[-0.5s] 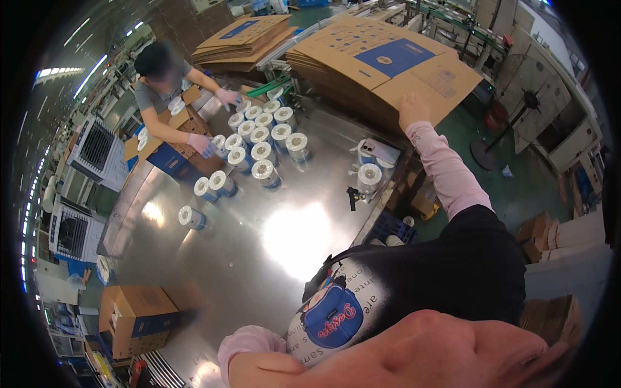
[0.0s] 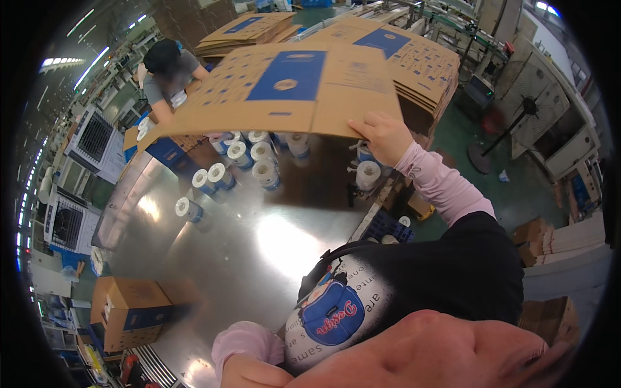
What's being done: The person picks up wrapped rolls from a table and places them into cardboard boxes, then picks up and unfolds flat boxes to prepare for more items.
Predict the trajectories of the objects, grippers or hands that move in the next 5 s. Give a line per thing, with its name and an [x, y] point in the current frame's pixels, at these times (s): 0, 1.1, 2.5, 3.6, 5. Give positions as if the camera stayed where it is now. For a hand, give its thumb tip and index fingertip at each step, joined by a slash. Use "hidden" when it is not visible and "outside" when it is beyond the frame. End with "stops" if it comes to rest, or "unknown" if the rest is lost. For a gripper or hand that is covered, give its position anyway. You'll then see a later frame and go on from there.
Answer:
brown cardboard box with blue label: [281, 87] [250, 272] [269, 230] [268, 210] [279, 243]
left hand: outside [159, 309]/[138, 331] [261, 258]/[248, 264] [211, 309]/[212, 285] [218, 283]/[230, 277]
right hand: [371, 137]/[355, 123] [320, 227]/[296, 222] [268, 172]/[257, 168] [344, 159]/[343, 152] [315, 194]/[313, 189]

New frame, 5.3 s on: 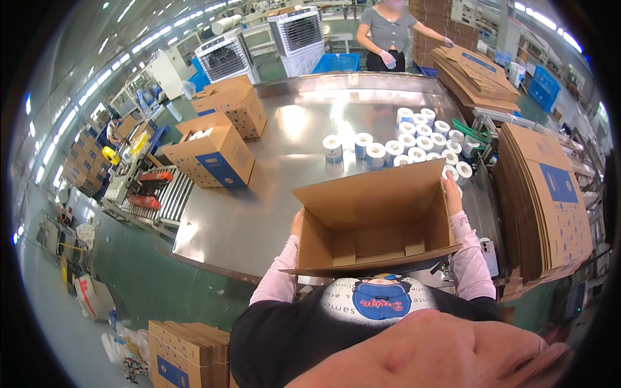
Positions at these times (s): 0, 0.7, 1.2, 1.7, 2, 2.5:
brown cardboard box with blue label: [374, 225] [368, 222] [373, 228] [365, 245] stops
left hand: [311, 209]/[314, 205] [309, 184]/[308, 179] [328, 179]/[313, 176] [347, 214]/[330, 210] [347, 215]/[332, 207] [345, 211]/[334, 201]
right hand: [448, 181]/[442, 174] [420, 172]/[426, 167] [414, 188]/[426, 181] [394, 218]/[403, 209] stops

